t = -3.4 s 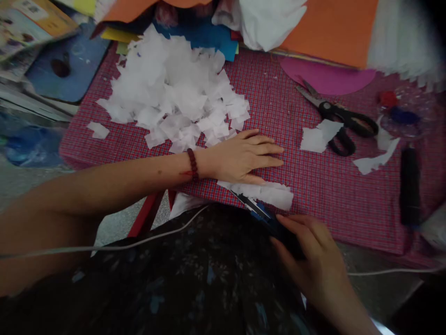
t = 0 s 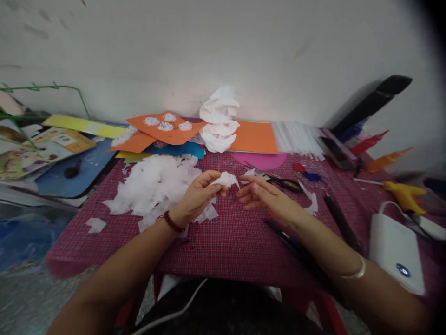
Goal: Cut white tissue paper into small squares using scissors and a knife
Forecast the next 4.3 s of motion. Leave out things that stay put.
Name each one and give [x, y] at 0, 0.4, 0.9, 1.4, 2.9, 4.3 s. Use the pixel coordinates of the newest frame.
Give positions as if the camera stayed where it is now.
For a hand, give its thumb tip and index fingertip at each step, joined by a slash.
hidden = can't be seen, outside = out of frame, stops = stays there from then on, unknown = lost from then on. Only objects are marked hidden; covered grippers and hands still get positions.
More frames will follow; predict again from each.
black-handled scissors: [269, 179] [269, 179] [269, 179] [269, 179] [237, 198] [279, 171]
long white tissue strip: [226, 180] [234, 190] [231, 208] [242, 211] stops
white tissue piece: hidden hidden [253, 179] [246, 191] [212, 177] [239, 194]
left hand: [225, 186]/[221, 178] [235, 196]/[233, 190] [235, 194]/[228, 200] [243, 203]/[240, 199] [214, 192]/[221, 172] [231, 193]/[229, 195]
right hand: [249, 186]/[239, 181] [250, 185]/[249, 186] [257, 182]/[256, 183] [251, 202]/[244, 202] [254, 222]/[239, 201] [299, 194]/[283, 188]

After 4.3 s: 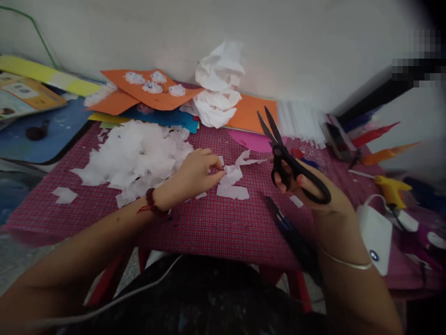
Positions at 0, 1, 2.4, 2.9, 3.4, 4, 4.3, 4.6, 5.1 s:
black-handled scissors: [279, 152] [250, 173] [228, 181] [229, 188] [225, 175] [224, 182] [225, 182] [225, 182] [223, 177]
white tissue piece: [231, 174] [196, 149] [206, 153] [206, 160] [193, 149] [196, 156] [199, 157] [200, 158] [199, 154]
left hand: [222, 172]/[219, 175] [191, 166]/[178, 168] [194, 158]/[207, 159] [207, 175]/[205, 174] [200, 161]/[193, 170] [199, 168]/[202, 178] [198, 172]/[201, 181] [199, 172]/[203, 183] [201, 166]/[204, 176]
right hand: [297, 179]/[279, 172] [271, 197]/[247, 182] [231, 208]/[226, 193] [223, 209]/[220, 183] [226, 198]/[224, 171] [229, 210]/[221, 182] [232, 210]/[222, 182] [231, 209]/[222, 184] [230, 197]/[223, 184]

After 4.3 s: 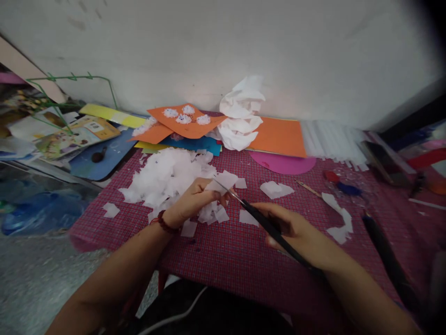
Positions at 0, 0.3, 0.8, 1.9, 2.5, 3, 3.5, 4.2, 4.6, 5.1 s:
black-handled scissors: [249, 208] [249, 209] [247, 202] [247, 205] [243, 207] [246, 200] [253, 196] [246, 205] [244, 201] [247, 200]
white tissue piece: [224, 182] [225, 183] [223, 179] [213, 170] [223, 181] [221, 184] [215, 177] [224, 177] [225, 179] [214, 169]
left hand: [222, 197]/[225, 206] [223, 197]/[227, 208] [225, 191]/[228, 201] [213, 179]/[213, 163] [220, 191]/[226, 176] [217, 170]/[218, 178] [217, 179]/[212, 181] [220, 187]/[215, 188] [220, 190]/[219, 187] [214, 178]/[212, 177]
right hand: [258, 241]/[246, 208] [258, 241]/[246, 210] [255, 226]/[247, 210] [261, 235]/[249, 213] [256, 234]/[246, 219] [257, 223]/[249, 212] [264, 224]/[251, 206] [263, 235]/[248, 217] [256, 224]/[256, 226] [262, 228]/[249, 214]

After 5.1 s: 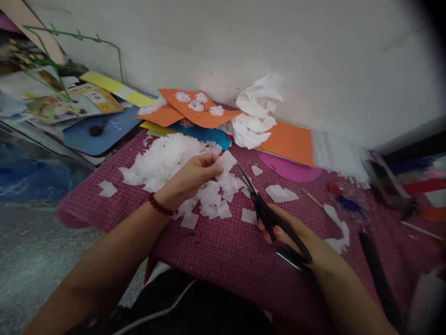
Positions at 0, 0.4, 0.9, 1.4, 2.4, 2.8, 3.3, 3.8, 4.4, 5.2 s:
black-handled scissors: [256, 199] [251, 203] [248, 203] [320, 182] [307, 189] [268, 202] [262, 200] [260, 196] [257, 199] [258, 193]
long white tissue strip: [249, 217] [249, 217] [249, 217] [249, 217] [262, 171] [250, 168] [244, 177] [235, 179] [228, 159] [220, 150]
white tissue piece: [226, 163] [233, 171] [233, 173] [231, 186] hidden hidden hidden hidden hidden hidden
left hand: [225, 171]/[223, 170] [233, 181]/[233, 169] [232, 181]/[234, 168] [228, 178]/[232, 178] [255, 181]/[237, 177] [240, 182]/[228, 180] [243, 178]/[235, 186] [233, 181]/[232, 186] [228, 166]/[223, 171] [223, 157]/[217, 162]
right hand: [273, 230]/[255, 213] [264, 233]/[251, 219] [261, 232]/[248, 218] [354, 219]/[295, 190] [339, 237]/[291, 201] [283, 234]/[261, 200] [280, 231]/[257, 203] [275, 220]/[257, 202] [280, 236]/[255, 205] [279, 226]/[254, 200]

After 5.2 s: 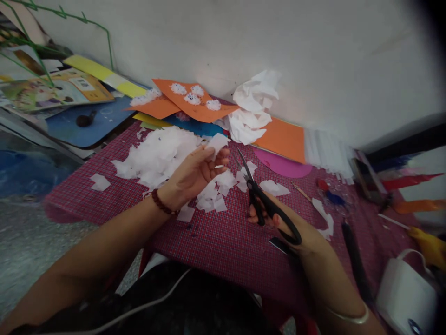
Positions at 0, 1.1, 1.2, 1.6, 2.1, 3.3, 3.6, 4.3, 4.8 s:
black-handled scissors: [252, 187] [245, 191] [244, 191] [243, 192] [247, 195] [391, 168] [387, 171] [272, 193] [259, 199]
long white tissue strip: [217, 144] [229, 163] [229, 164] [221, 167] [227, 166] hidden hidden hidden hidden
white tissue piece: [275, 188] [275, 188] [275, 188] [275, 188] [275, 188] [279, 189] [274, 169] [220, 165] [218, 164]
left hand: [220, 152]/[213, 156] [229, 170]/[221, 176] [229, 170]/[221, 176] [227, 171]/[219, 176] [228, 175]/[235, 159] [280, 196]/[268, 183] [270, 170]/[275, 175] [228, 175]/[226, 149] [221, 175]/[230, 153]
right hand: [271, 217]/[248, 194] [266, 219]/[245, 201] [263, 218]/[244, 203] [256, 220]/[243, 208] [282, 220]/[242, 212] [406, 185]/[352, 173] [391, 195]/[352, 179] [286, 232]/[267, 206] [268, 227]/[256, 210]

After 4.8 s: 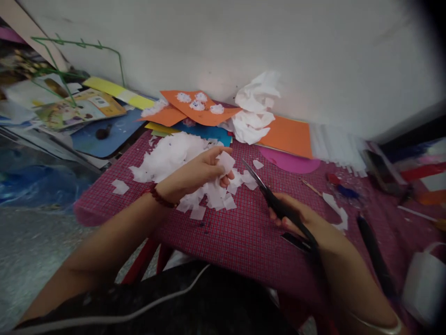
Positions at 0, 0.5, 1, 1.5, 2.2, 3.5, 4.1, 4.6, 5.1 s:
black-handled scissors: [268, 195] [261, 195] [249, 192] [263, 188] [261, 188] [260, 181] [252, 189] [254, 184] [260, 180]
white tissue piece: [226, 163] [227, 164] [229, 170] [238, 171] [229, 152] [226, 155] [230, 161] [232, 164] [225, 158]
left hand: [229, 173]/[236, 152] [225, 168]/[234, 149] [226, 178]/[236, 153] [233, 171]/[235, 169] [228, 162]/[224, 164] [227, 163]/[221, 167] [233, 168]/[233, 158] [233, 171]/[231, 154] [226, 160]/[219, 161]
right hand: [278, 219]/[266, 205] [269, 219]/[258, 197] [257, 218]/[249, 194] [268, 206]/[260, 195] [283, 215]/[258, 199] [282, 204]/[257, 197] [267, 211]/[254, 206] [262, 203]/[261, 206] [277, 206]/[261, 200]

